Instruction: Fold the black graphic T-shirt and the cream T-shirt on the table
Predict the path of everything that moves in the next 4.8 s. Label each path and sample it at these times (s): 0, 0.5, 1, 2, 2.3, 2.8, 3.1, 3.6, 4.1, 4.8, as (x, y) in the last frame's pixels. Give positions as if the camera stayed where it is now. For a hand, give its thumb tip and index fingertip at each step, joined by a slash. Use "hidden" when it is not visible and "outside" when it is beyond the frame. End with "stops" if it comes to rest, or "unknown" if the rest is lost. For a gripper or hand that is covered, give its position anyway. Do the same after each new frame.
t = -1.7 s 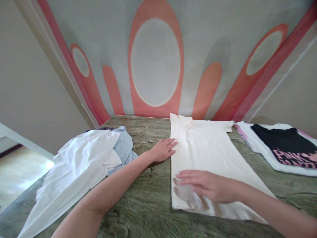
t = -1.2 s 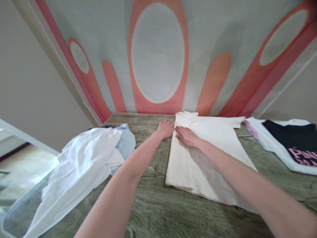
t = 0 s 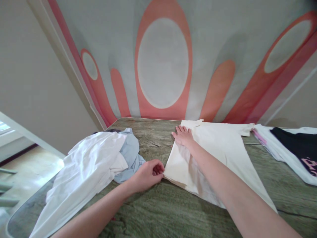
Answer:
left hand: (162, 176)/(165, 174) (158, 172)/(163, 169) (163, 177)/(169, 169) (165, 177)/(171, 171) (166, 177)/(171, 171) (172, 181)/(173, 166) (168, 175)/(173, 161) (164, 174)/(173, 165) (162, 172)/(170, 167) (163, 175)/(174, 170)
right hand: (173, 132)/(177, 127) (174, 130)/(178, 126) (178, 169)/(172, 158) (191, 186)/(177, 177) (187, 180)/(177, 177) (187, 175)/(180, 172) (187, 175)/(180, 173) (186, 178)/(181, 177) (188, 181)/(182, 181) (187, 183)/(184, 185)

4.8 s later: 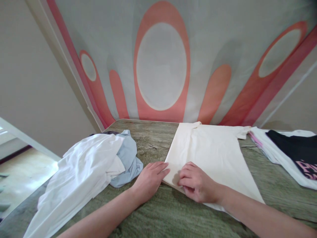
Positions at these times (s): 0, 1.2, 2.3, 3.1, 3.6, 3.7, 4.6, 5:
left hand: (160, 178)/(171, 173) (180, 166)/(180, 153) (175, 182)/(182, 172) (183, 204)/(189, 189) (182, 205)/(188, 189) (181, 199)/(186, 186) (185, 175)/(187, 157) unknown
right hand: (185, 187)/(181, 189) (187, 195)/(185, 193) (180, 165)/(174, 155) (177, 147)/(177, 137) (183, 134)/(184, 128) (185, 136)/(186, 129) (197, 152)/(197, 142) (202, 150)/(203, 141)

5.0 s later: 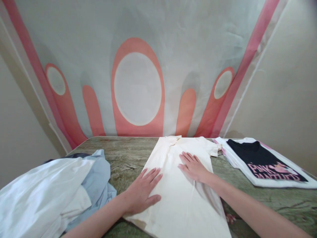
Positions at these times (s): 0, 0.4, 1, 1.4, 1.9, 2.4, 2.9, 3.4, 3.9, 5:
cream T-shirt: (181, 172) (181, 172) (181, 172) (177, 165) (178, 165) (178, 164) (178, 163) (173, 164) (173, 169) (176, 172)
right hand: (181, 165)/(181, 155) (193, 153)/(192, 147) (207, 142)/(209, 138) (206, 131)/(210, 125) (206, 137)/(207, 137) (200, 134)/(202, 131) (190, 129)/(190, 126) (178, 133)/(177, 132) (198, 160)/(193, 158) (211, 187)/(203, 176)

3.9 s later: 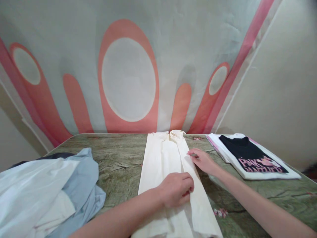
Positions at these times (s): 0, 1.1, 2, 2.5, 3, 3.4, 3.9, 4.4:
left hand: (188, 196)/(192, 193) (195, 205)/(195, 203) (198, 207)/(190, 202) (170, 168)/(166, 154) (173, 180)/(167, 163) (179, 139)/(173, 135) (176, 149)/(176, 141) (187, 138)/(185, 135)
right hand: (192, 157)/(188, 155) (206, 185)/(198, 174) (216, 219)/(198, 202) (222, 224)/(201, 210) (223, 214)/(212, 209) (179, 161)/(177, 152) (178, 184)/(175, 166) (179, 162)/(177, 159)

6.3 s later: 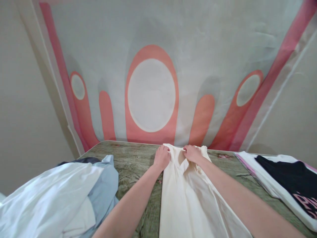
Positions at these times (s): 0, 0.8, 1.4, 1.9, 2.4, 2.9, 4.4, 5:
left hand: (168, 153)/(169, 152) (168, 156)/(165, 155) (172, 159)/(171, 152) (174, 159)/(170, 151) (174, 159)/(170, 152) (175, 159)/(172, 152) (191, 174)/(196, 169) (193, 168)/(190, 173)
right hand: (186, 152)/(184, 150) (165, 145)/(165, 145) (172, 143)/(170, 143) (170, 146)/(170, 145) (175, 147)/(177, 150) (182, 149)/(183, 150) (212, 154)/(212, 158) (208, 164)/(205, 163)

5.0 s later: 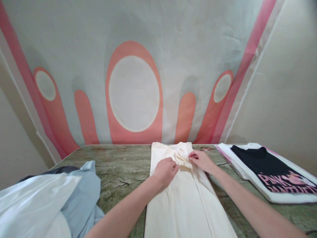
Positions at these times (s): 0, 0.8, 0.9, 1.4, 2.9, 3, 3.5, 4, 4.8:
left hand: (177, 165)/(175, 170) (177, 149)/(176, 147) (176, 149)/(176, 147) (173, 149)/(176, 147) (170, 152)/(171, 150) (170, 152)/(172, 150) (170, 150)/(172, 147) (177, 167)/(179, 169) (179, 170)/(180, 169)
right hand: (191, 159)/(189, 159) (186, 163)/(185, 163) (186, 164)/(182, 162) (185, 166)/(180, 163) (190, 144)/(188, 139) (190, 147)/(186, 144) (185, 168)/(180, 163) (191, 166)/(184, 162) (188, 166)/(184, 162)

